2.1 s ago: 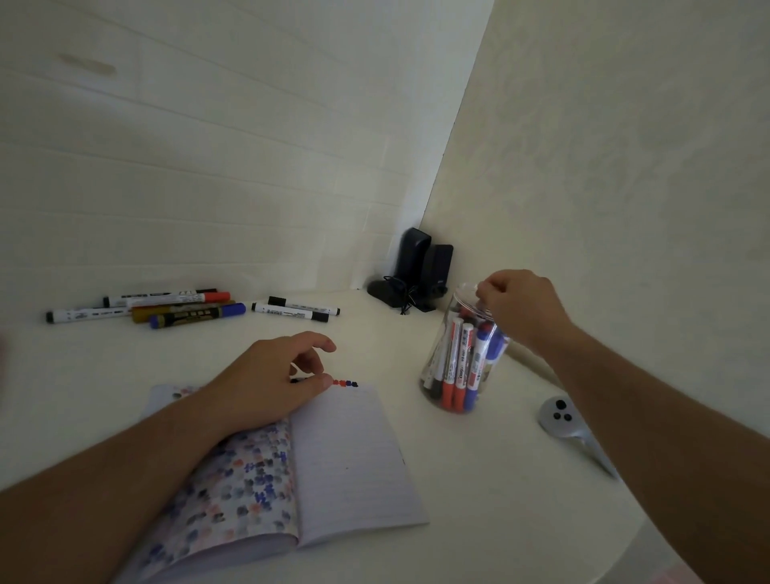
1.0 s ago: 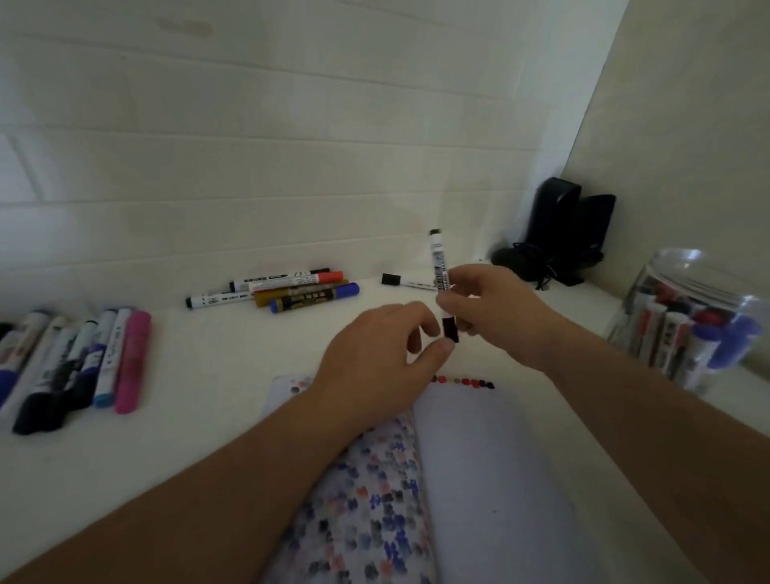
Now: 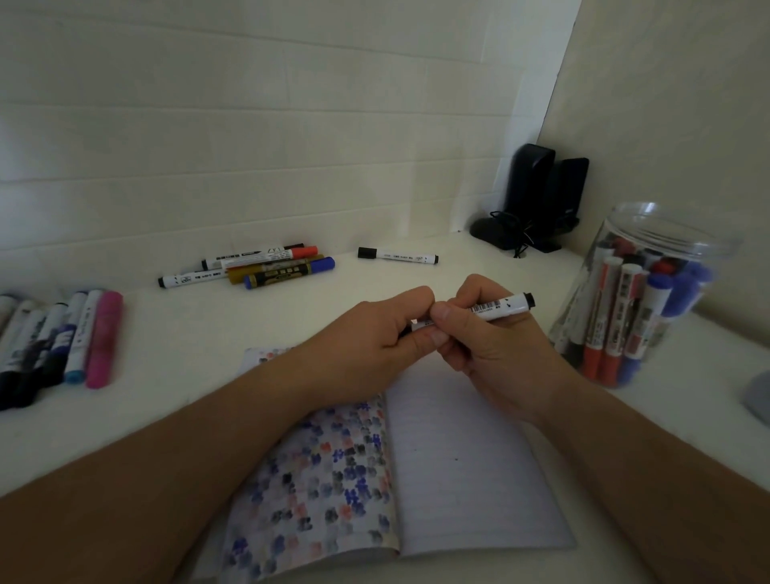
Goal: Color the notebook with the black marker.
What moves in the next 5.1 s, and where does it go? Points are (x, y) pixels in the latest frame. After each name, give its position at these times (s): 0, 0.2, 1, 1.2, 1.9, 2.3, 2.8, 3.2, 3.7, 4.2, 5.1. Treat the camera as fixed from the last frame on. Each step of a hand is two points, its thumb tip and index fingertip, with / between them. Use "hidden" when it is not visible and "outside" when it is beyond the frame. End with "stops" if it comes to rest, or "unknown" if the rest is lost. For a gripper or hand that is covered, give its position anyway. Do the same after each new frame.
white marker with black ends: (474, 313) (473, 312) (521, 312) (520, 312) (515, 315) (519, 315) (516, 316) (515, 317) (497, 310) (487, 310) (477, 313)
black marker cap: (399, 318) (394, 325) (382, 311) (383, 312) (384, 313) (384, 313) (384, 314) (384, 313) (398, 298) (411, 310) (415, 314)
left hand: (441, 327)/(432, 339) (440, 331)/(425, 324) (433, 386)/(424, 344) (433, 385)/(430, 341) (433, 385)/(431, 343) (433, 384)/(431, 342) (432, 383)/(431, 341) (435, 384)/(432, 342) (402, 306)/(403, 288) (417, 315)/(422, 303) (416, 320)/(431, 311)
right hand: (438, 306)/(458, 323) (436, 312)/(449, 320) (475, 318)/(500, 330) (475, 320)/(499, 330) (477, 328)/(499, 336) (482, 326)/(505, 330) (479, 330)/(503, 335) (481, 331)/(504, 335) (500, 297)/(468, 301) (498, 307)/(488, 309) (479, 303)/(471, 313)

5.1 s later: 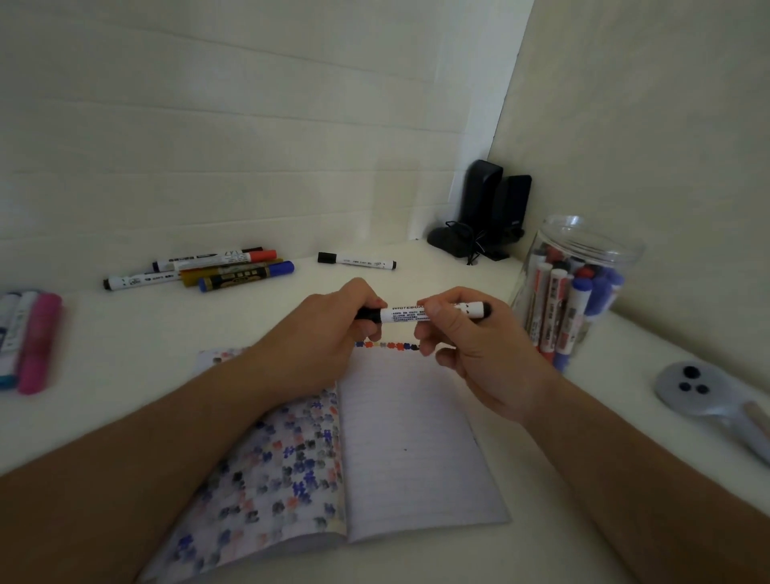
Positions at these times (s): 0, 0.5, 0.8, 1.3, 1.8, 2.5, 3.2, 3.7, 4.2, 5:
white marker with black ends: (426, 313) (689, 124) (625, 221) hidden hidden hidden hidden hidden hidden hidden
white marker with black ends: (357, 261) (357, 261) (357, 261) (357, 261) (357, 261) (363, 270) (390, 348) (469, 320) (480, 309) (469, 311)
black marker cap: (368, 314) (601, 168) hidden hidden hidden hidden hidden hidden hidden hidden
black marker cap: (327, 258) (327, 258) (327, 258) (327, 258) (327, 258) (351, 268) (361, 303) (370, 338) (373, 356) (382, 364)
left hand: (371, 321)/(385, 312) (382, 339)/(394, 291) (394, 355)/(409, 320) (389, 357)/(404, 326) (370, 328)/(383, 307) (340, 300)/(346, 278) (389, 343)/(372, 349) (379, 340)/(388, 322) (381, 363)/(394, 350) (379, 357)/(410, 351)
right hand: (428, 304)/(421, 313) (723, 93)/outside (631, 197)/(657, 166) (592, 225)/(586, 264) (388, 273)/(384, 269) (361, 273)/(357, 276) (377, 348)/(380, 346) (466, 328)/(446, 290) (440, 320)/(457, 326) (441, 327)/(455, 327)

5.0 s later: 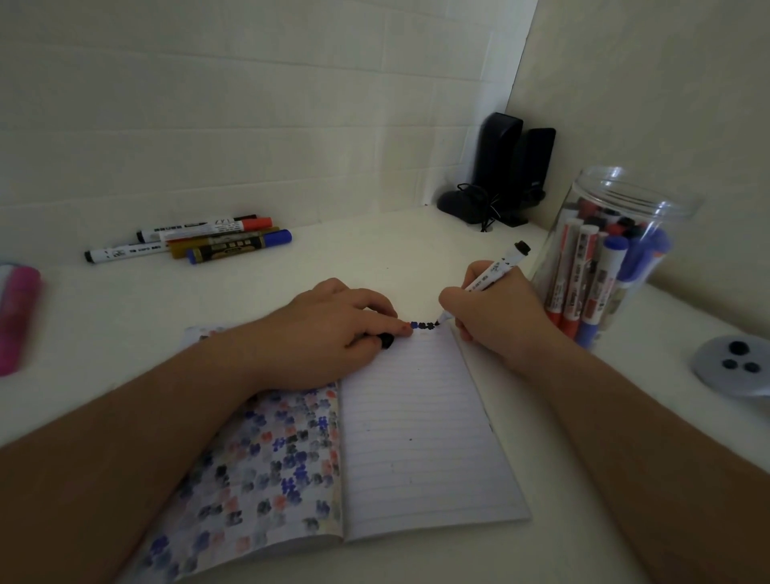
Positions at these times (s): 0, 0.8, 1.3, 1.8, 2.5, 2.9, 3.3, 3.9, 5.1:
white marker with black ends: (484, 281) (487, 279) (487, 281) (486, 281) (505, 281) (491, 287) (491, 290) (514, 275) (434, 285)
black marker cap: (385, 341) (385, 340) (386, 339) (385, 340) (376, 309) (376, 320) (376, 320) (374, 314) (375, 293)
left hand: (382, 333)/(416, 326) (382, 333)/(416, 327) (383, 335)/(415, 328) (384, 334)/(417, 326) (375, 310)/(396, 293) (377, 319)/(396, 305) (379, 321)/(396, 306) (374, 312)/(396, 302) (387, 302)/(393, 279)
right hand: (452, 299)/(467, 299) (453, 298)/(476, 297) (452, 298)/(466, 298) (453, 300)/(475, 299) (461, 293)/(483, 296) (453, 304)/(481, 305) (455, 311)/(485, 310) (465, 276)/(483, 283) (432, 269)/(425, 287)

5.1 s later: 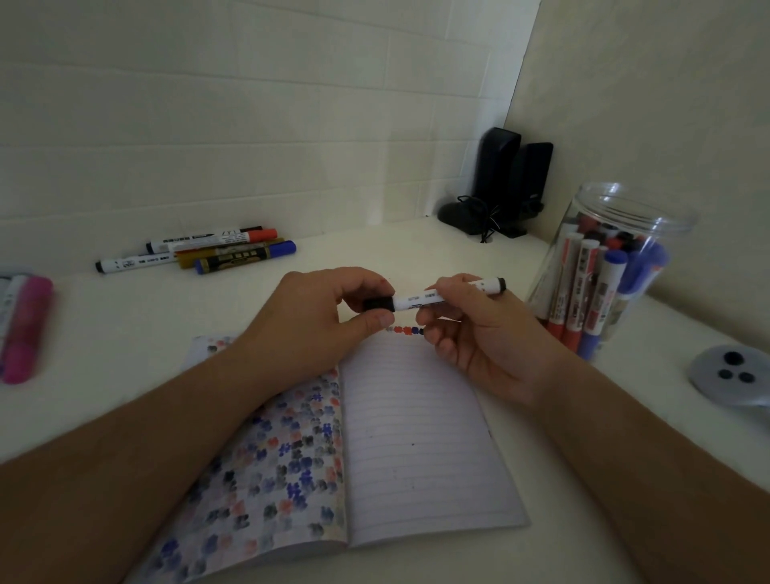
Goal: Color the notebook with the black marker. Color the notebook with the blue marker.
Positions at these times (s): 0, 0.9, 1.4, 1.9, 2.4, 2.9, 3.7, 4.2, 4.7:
white marker with black ends: (436, 296) (269, 243) outside hidden hidden hidden hidden hidden hidden
black and gold marker with blue ends: (245, 256) (245, 256) (245, 256) (245, 256) (269, 256) (381, 212) (415, 322) (481, 318) (515, 288)
blue marker cap: (282, 249) (282, 249) (282, 249) (282, 249) (288, 254) (344, 172) (389, 315) (380, 314) (382, 324)
left hand: (390, 313)/(396, 291) (250, 276)/(235, 290) outside (197, 288)/(197, 276) (260, 257)/(237, 248) (378, 212)/(371, 189) (389, 318)/(396, 318) (372, 304)/(383, 300) (389, 355)/(403, 327)
right hand: (433, 281)/(427, 299) (292, 424)/(275, 344) (273, 463)/(256, 408) (309, 392)/(281, 374) (296, 415)/(286, 385) (398, 282)/(417, 321) (398, 319)/(406, 335) (488, 301)/(473, 293) (466, 282)/(481, 295)

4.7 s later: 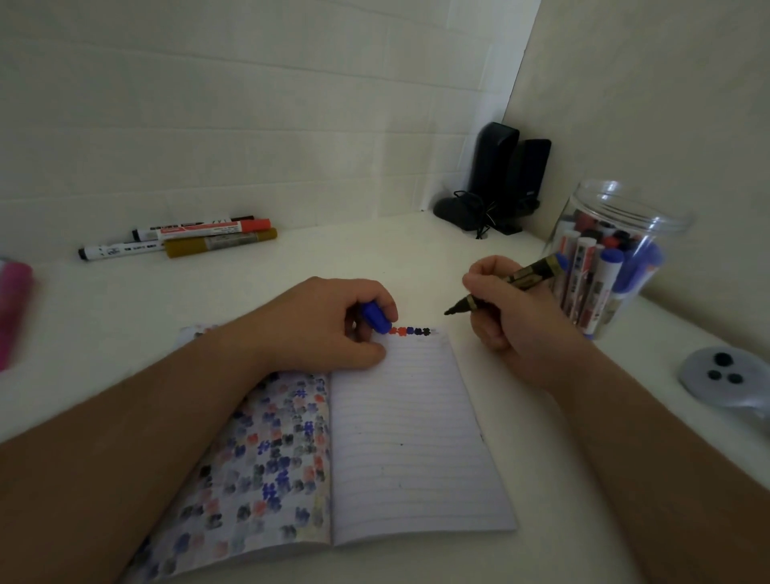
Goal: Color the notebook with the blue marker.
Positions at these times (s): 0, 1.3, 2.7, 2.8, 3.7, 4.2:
black and gold marker with blue ends: (510, 284) (484, 296) (486, 297) (488, 294) (449, 283) (428, 280)
blue marker cap: (375, 318) (376, 318) (376, 318) (376, 319) (374, 284) (376, 282)
left hand: (382, 350)/(396, 322) (383, 350)/(399, 321) (383, 350)/(396, 321) (393, 339)/(399, 321) (369, 282)/(380, 278) (372, 285)/(396, 281)
right hand: (461, 277)/(476, 291) (449, 305)/(466, 310) (452, 310)/(470, 313) (453, 303)/(473, 308) (467, 267)/(432, 275) (448, 271)/(437, 278)

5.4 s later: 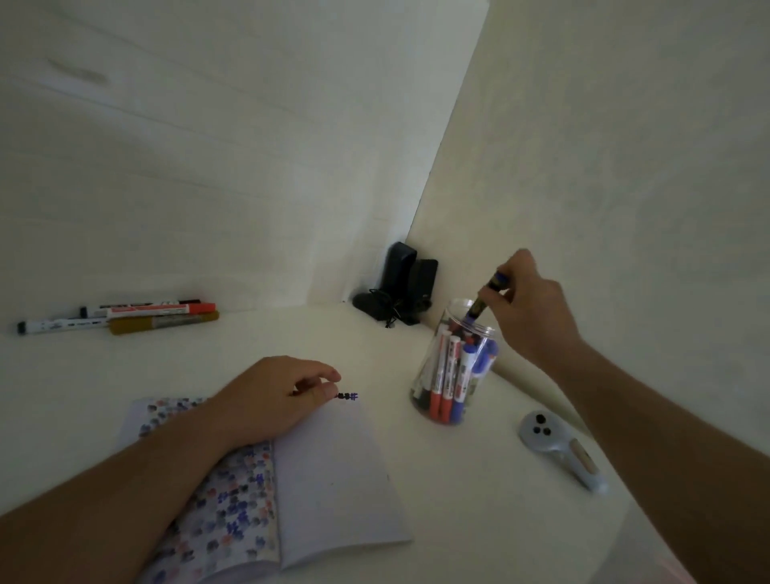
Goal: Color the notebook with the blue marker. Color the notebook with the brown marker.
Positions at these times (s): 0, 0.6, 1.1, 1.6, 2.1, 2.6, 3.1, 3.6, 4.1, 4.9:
golden-brown marker: (164, 320) (164, 320) (180, 319) (177, 328) (187, 331) (329, 325) (340, 372) (348, 366) (376, 354) (331, 372)
left hand: (332, 382)/(343, 376) (320, 370)/(327, 374) (165, 325)/(172, 297) (172, 327)/(164, 319) (187, 323)/(162, 325) (321, 343)/(331, 334) (289, 339)/(285, 360) (319, 379)/(319, 379) (292, 414)/(273, 380) (283, 414)/(242, 401)
right hand: (486, 288)/(503, 278) (466, 287)/(473, 306) (324, 351)/(321, 378) (274, 404)/(261, 400) (232, 465)/(222, 439) (338, 326)/(341, 333) (303, 367)/(312, 360) (314, 359)/(336, 371) (349, 338)/(350, 352) (293, 384)/(309, 386)

